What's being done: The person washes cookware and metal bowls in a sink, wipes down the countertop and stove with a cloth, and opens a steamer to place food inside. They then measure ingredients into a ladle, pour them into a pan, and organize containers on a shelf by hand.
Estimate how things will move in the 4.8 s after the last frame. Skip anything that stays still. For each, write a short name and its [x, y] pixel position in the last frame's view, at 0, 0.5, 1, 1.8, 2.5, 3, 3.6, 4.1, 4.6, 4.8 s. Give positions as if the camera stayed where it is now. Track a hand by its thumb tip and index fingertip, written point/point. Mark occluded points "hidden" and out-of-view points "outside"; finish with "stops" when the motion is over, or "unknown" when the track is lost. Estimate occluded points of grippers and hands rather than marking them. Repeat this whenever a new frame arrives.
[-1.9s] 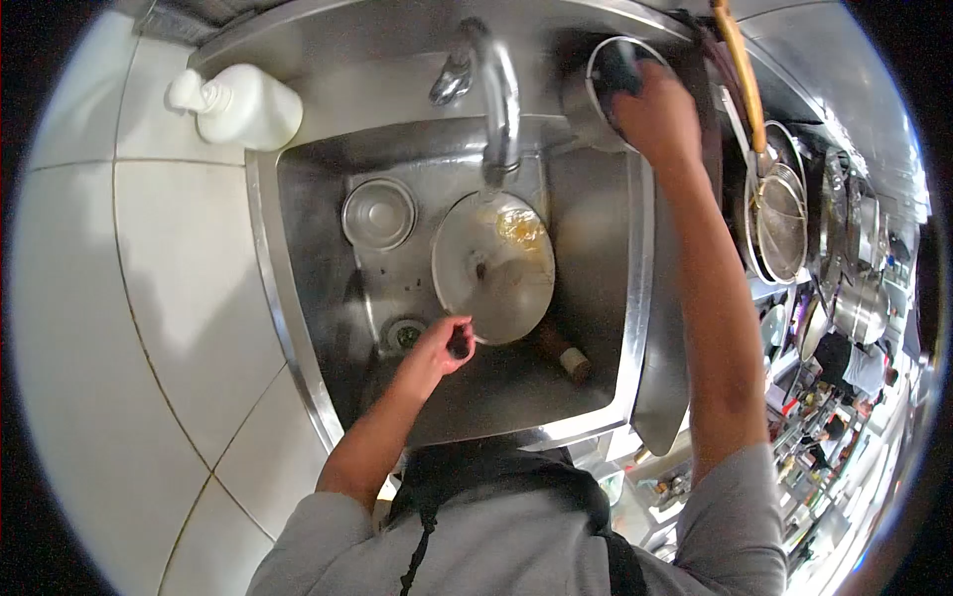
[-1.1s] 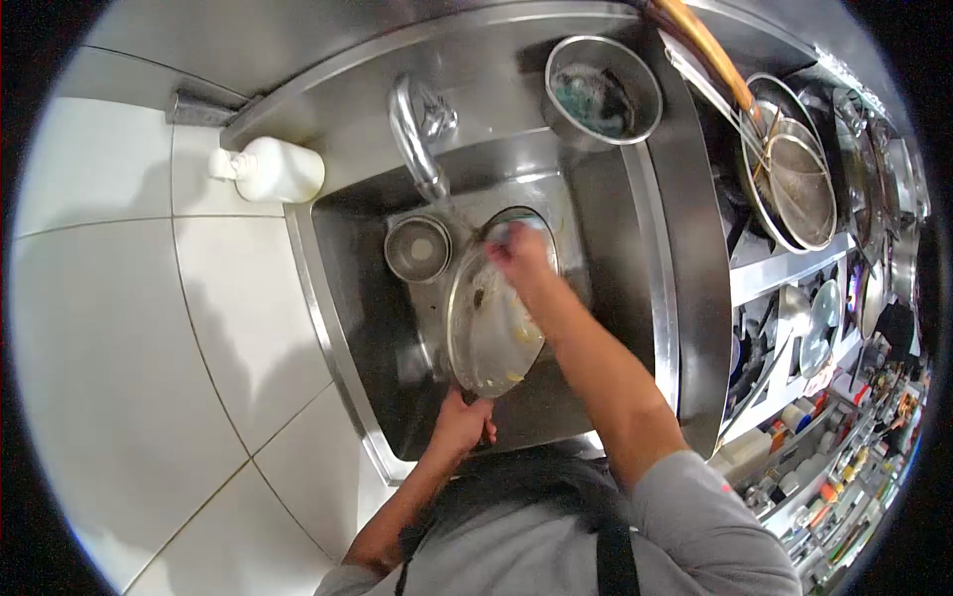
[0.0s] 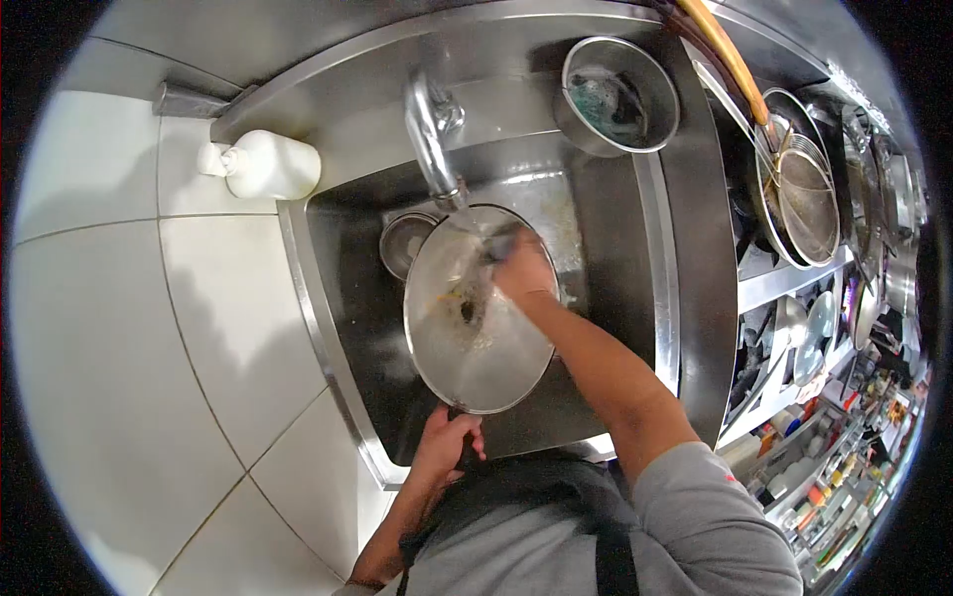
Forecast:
steel wok with dark handle: [478, 310] [483, 305] [480, 317] [475, 293] [493, 295] [521, 276] [517, 263] [537, 215] [554, 228] [494, 289]
blue-green scouring sponge: [502, 244] [477, 234] [499, 245] [476, 213] [438, 278] [459, 285] [472, 319] [611, 107] [613, 100] [613, 100]
left hand: [479, 419]/[474, 414] [494, 422]/[489, 415] [475, 424]/[467, 407] [479, 410]/[471, 395] [485, 392]/[482, 388] [495, 371]/[489, 378] [484, 347]/[479, 359] [489, 265]/[471, 221] [461, 250]/[455, 225] [446, 341]/[446, 339]
right hand: [500, 265]/[516, 242] [470, 238]/[485, 228] [505, 257]/[510, 234] [471, 217]/[478, 216] [439, 287]/[441, 263] [474, 302]/[476, 279] [482, 320]/[481, 301] [651, 146]/[650, 107] [444, 189]/[432, 188] [474, 195]/[460, 191]

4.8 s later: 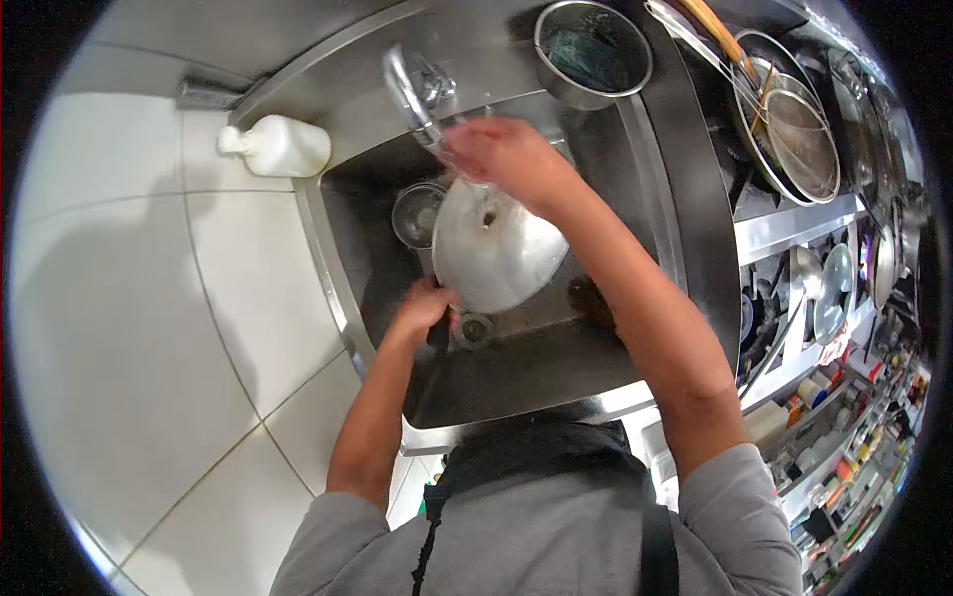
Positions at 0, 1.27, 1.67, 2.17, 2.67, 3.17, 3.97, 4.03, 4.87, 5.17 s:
steel wok with dark handle: [499, 243] [481, 373] [513, 458] [823, 366] [764, 357] [780, 328] stops
long steel ladle: [795, 301] [792, 345] [787, 343] [840, 413] [760, 404] [763, 366] [763, 366] [763, 366] hidden hidden
small steel bowl: [417, 215] [417, 215] [417, 215] [417, 215] [417, 215] [417, 215] [446, 202] [465, 195] stops
left hand: [457, 297]/[457, 297] [433, 457]/[395, 427] [517, 519]/[516, 503] [763, 493]/[769, 465] [736, 416]/[728, 419] [487, 302]/[492, 297] [452, 231]/[437, 228] [457, 223]/[445, 219] [460, 151]/[453, 151] [461, 176]/[452, 177]
right hand: [459, 141]/[449, 142] [729, 433]/[753, 415] [744, 425]/[747, 421] [754, 523]/[765, 507] [736, 481]/[732, 465] [755, 437]/[739, 429] [785, 380]/[790, 355] [766, 368]/[771, 343] [473, 191]/[475, 194] [470, 222]/[478, 206]

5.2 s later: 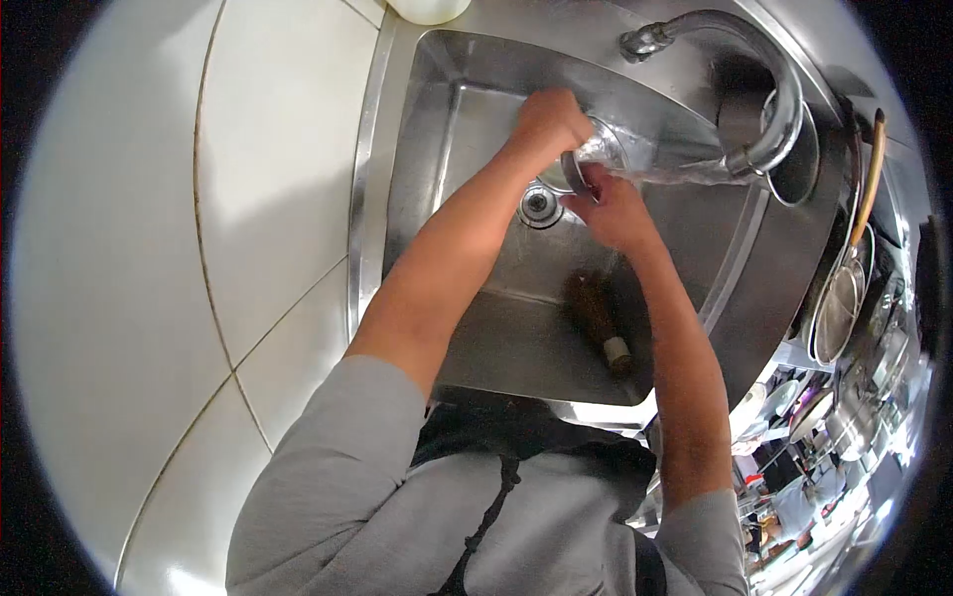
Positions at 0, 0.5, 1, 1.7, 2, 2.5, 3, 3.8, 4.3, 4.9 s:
blue-green scouring sponge: [777, 141] [777, 141] [777, 141] [777, 141] [777, 141] [777, 141] [768, 125] [612, 245] [578, 242] [632, 201]
small steel bowl: [591, 158] [607, 149] [605, 263] [608, 262] [631, 261] [619, 230] [625, 255] hidden hidden hidden
small steel bowl: [552, 173] [552, 173] [581, 135] [596, 133] [614, 128] [642, 155] [663, 181] [623, 246] [619, 220] [634, 272]
left hand: [578, 131]/[562, 123] [578, 160]/[597, 173] [552, 182]/[553, 176] [587, 113]/[566, 118] [570, 145]/[565, 136] [590, 194]/[573, 178] [588, 208]/[569, 190] [580, 257]/[581, 210] [565, 226]/[570, 197] [605, 258]/[601, 243]
right hand: [572, 190]/[583, 176] [575, 162]/[588, 150] [596, 279]/[602, 284] [605, 295]/[611, 284] [621, 295]/[623, 290] [619, 260]/[627, 245] [758, 134]/[764, 116] [615, 253]/[623, 240] [585, 258]/[586, 244] [649, 195]/[631, 182]

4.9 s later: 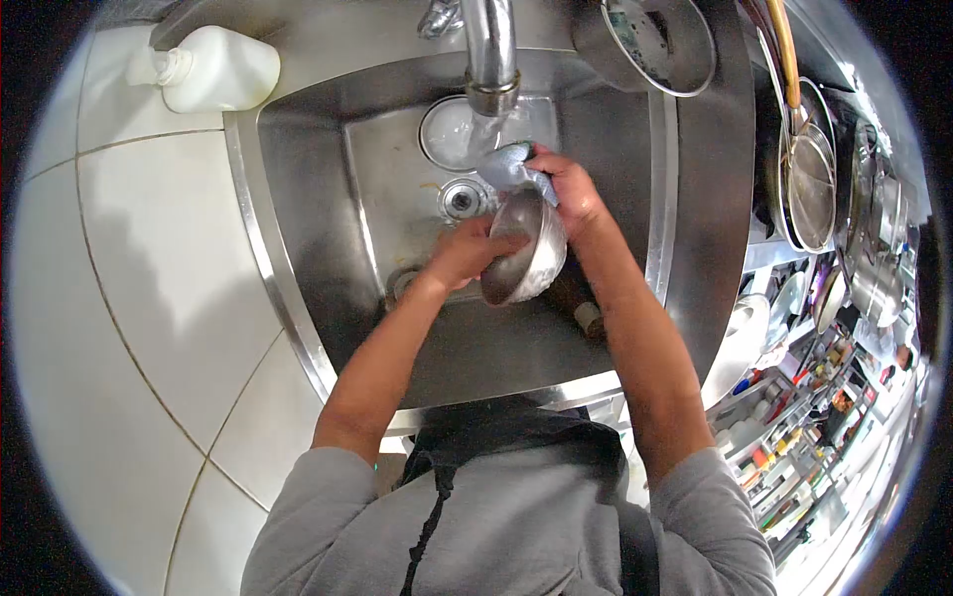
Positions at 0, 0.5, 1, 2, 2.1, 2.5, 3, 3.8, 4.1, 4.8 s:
blue-green scouring sponge: [514, 170] [564, 231] [529, 297] [481, 208] [495, 229] [507, 205] [564, 208] [543, 252] [535, 301] [541, 249]
small steel bowl: [524, 247] [516, 219] [567, 230] [567, 230] [567, 230] [567, 230] hidden hidden hidden hidden
steel bowl: [456, 133] [456, 133] [456, 133] [506, 193] [499, 189] [511, 197] [522, 228] [541, 229] stops
larger steel bowl: hidden hidden hidden [464, 133] [464, 133] [464, 133] [464, 133] [464, 133] [462, 132] [474, 163]
left hand: [518, 237]/[515, 221] [493, 249]/[487, 235] [514, 207]/[500, 191] [464, 169]/[492, 178] [449, 178]/[475, 176] [482, 177]/[503, 184] [482, 193]/[502, 203] [521, 233]/[509, 230] [456, 179]/[453, 164] [477, 126]/[460, 165]
right hand: [529, 156]/[508, 151] [575, 227]/[568, 216] [546, 278]/[531, 280] [494, 233]/[492, 196] [502, 246]/[504, 213] [511, 222]/[524, 190] [551, 216]/[537, 213] [555, 270]/[555, 255] [545, 300]/[550, 288] [550, 237]/[554, 227]

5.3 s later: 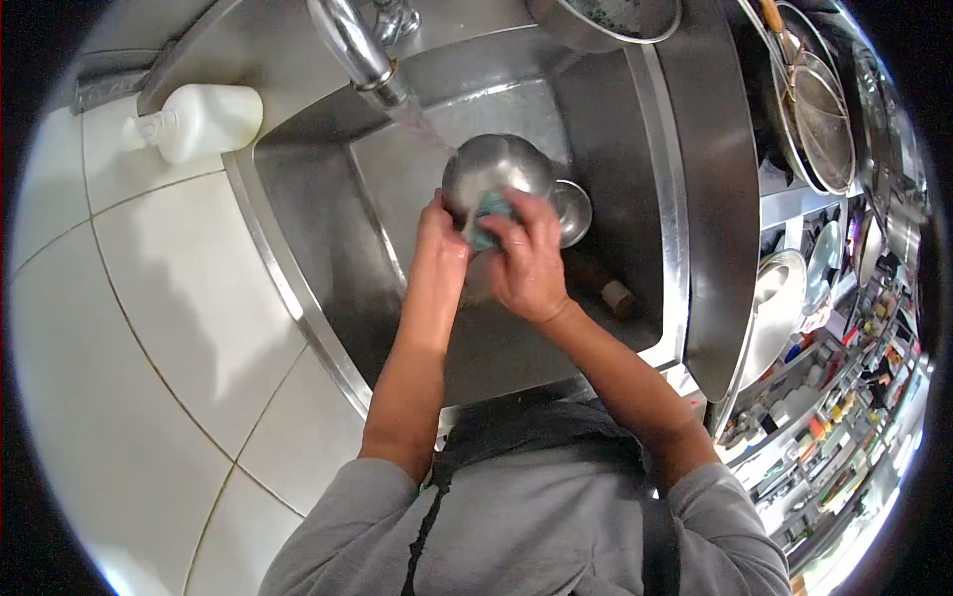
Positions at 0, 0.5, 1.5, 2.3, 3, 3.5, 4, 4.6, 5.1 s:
blue-green scouring sponge: [490, 218] [554, 157] [534, 196] outside stops
small steel bowl: [570, 210] [570, 210] [570, 210] [570, 210] [570, 210] [570, 210] [570, 210] [485, 166] [426, 141]
steel bowl: [569, 213] [569, 213] [569, 213] [569, 213] [513, 180] [465, 154] [475, 154] [405, 125] [504, 216]
larger steel bowl: [497, 182] [530, 234] [505, 193] [446, 137] [408, 171] [502, 224] [449, 197] [361, 167] [476, 235]
left hand: [438, 186]/[469, 181] [475, 181]/[495, 194] [469, 206]/[474, 186] [429, 135]/[426, 118] [534, 196]/[532, 189] [440, 157]/[434, 148] [455, 177]/[452, 183] [469, 179]/[458, 159] [470, 145]/[456, 147]
right hand: [500, 241]/[499, 210] [547, 168]/[562, 155] [552, 209]/[542, 188] [424, 189]/[420, 193] [435, 196]/[444, 187] [531, 254]/[536, 249] [498, 207]/[499, 202] [396, 144]/[408, 134] [530, 247]/[532, 241]

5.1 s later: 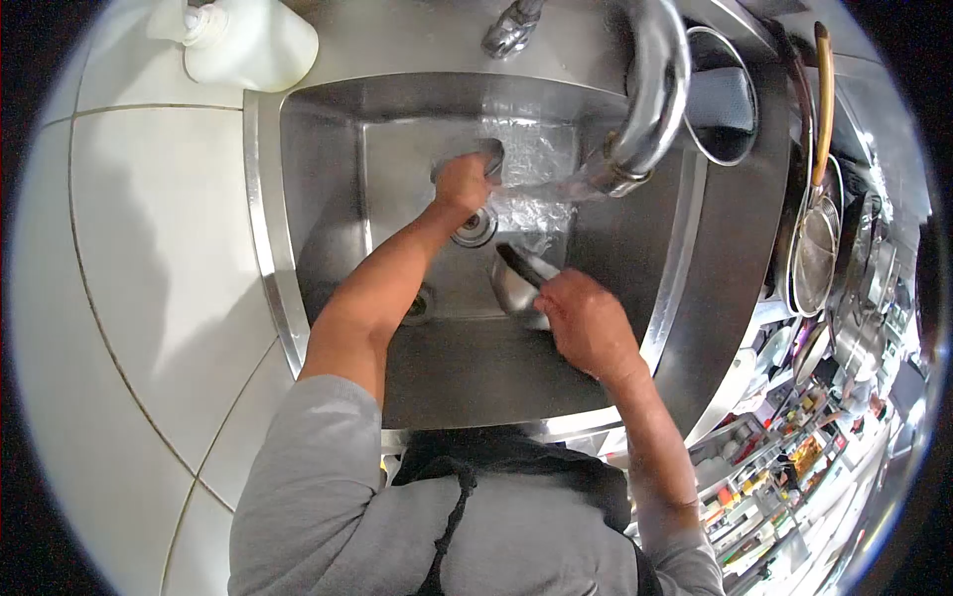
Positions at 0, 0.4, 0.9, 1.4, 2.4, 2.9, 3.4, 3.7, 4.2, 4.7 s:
small steel bowl: hidden hidden hidden [506, 175] [523, 228] [528, 135] [526, 173] hidden hidden hidden
small steel bowl: [471, 161] [510, 188] [504, 172] [550, 259] [499, 264] [509, 131] [492, 181] hidden hidden hidden
steel bowl: [529, 265] [539, 282] [528, 281] [518, 281] [491, 277] [486, 134] [469, 201] hidden hidden hidden
larger steel bowl: [520, 288] [532, 305] [495, 235] [507, 296] [492, 300] [467, 166] [442, 225] [503, 348] [549, 452] [605, 555]
left hand: [497, 175]/[480, 171] [513, 168]/[504, 169] [484, 192]/[488, 178] [487, 215]/[486, 203] [515, 240]/[526, 215] [451, 174]/[497, 161] [419, 96]/[414, 70] [457, 101]/[472, 51] [462, 176]/[499, 134] [597, 545]/[585, 533]
right hand: [548, 304]/[551, 298] [552, 321]/[552, 315] [518, 236]/[525, 231] [545, 331]/[548, 333] [540, 307]/[545, 306] [477, 143]/[491, 145] [464, 242]/[485, 240] [560, 326]/[555, 331] [593, 436]/[581, 424] [619, 556]/[617, 555]

